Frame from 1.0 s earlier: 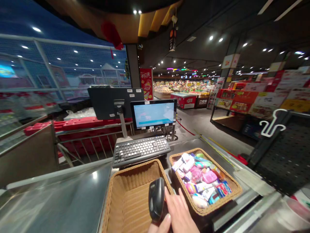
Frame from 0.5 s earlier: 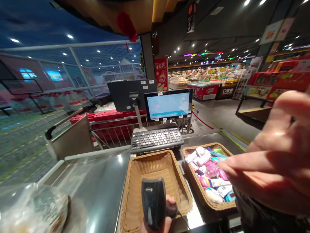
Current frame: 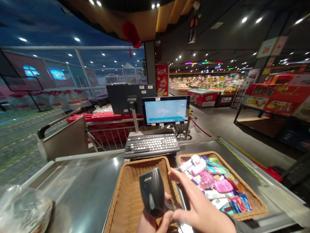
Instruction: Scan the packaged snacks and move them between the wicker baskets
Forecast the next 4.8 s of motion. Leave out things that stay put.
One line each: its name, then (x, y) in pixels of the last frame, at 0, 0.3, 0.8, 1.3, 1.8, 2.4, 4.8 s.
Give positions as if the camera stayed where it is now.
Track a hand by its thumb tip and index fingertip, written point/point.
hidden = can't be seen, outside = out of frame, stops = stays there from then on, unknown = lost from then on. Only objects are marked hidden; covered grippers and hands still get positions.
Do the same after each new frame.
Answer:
black handheld barcode scanner: (152, 191) (201, 186) (261, 192) (244, 180) (240, 179) (213, 171) (207, 188)
white egg-shaped snack pack: (196, 159) (196, 159) (196, 159) (196, 159) (198, 154) (182, 141) (135, 222)
left hand: (170, 209)/(169, 198) (206, 226)/(205, 190) (188, 173)/(195, 170) (191, 152)/(190, 155) (193, 151)/(194, 154) (174, 139)/(176, 144) (160, 198)/(159, 197)
right hand: (173, 210)/(172, 168) (200, 200)/(195, 194) (249, 199)/(244, 197) (241, 186)/(235, 183) (237, 186)/(233, 181) (211, 183)/(214, 162) (208, 201)/(205, 182)

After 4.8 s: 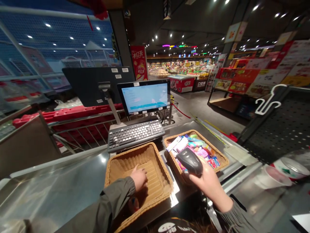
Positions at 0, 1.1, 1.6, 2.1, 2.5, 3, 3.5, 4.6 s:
black handheld barcode scanner: (189, 161) (213, 136) (197, 137) (183, 147) (171, 157) (167, 169) (205, 158) (220, 141)
pale pink rectangular candy box: (182, 144) (173, 124) (153, 115) (137, 120) (130, 143) (142, 190) (145, 197) hidden
left hand: (151, 180)/(150, 180) (171, 130)/(169, 129) (151, 123)/(148, 123) (133, 128)/(131, 128) (126, 150)/(123, 150) (135, 197)/(137, 189) (148, 189)/(147, 183) (189, 156)/(187, 149)
right hand: (191, 170)/(188, 157) (210, 144)/(211, 130) (196, 148)/(193, 132) (182, 159)/(177, 142) (173, 169)/(168, 150) (170, 180)/(165, 163) (203, 168)/(202, 155) (218, 149)/(217, 141)

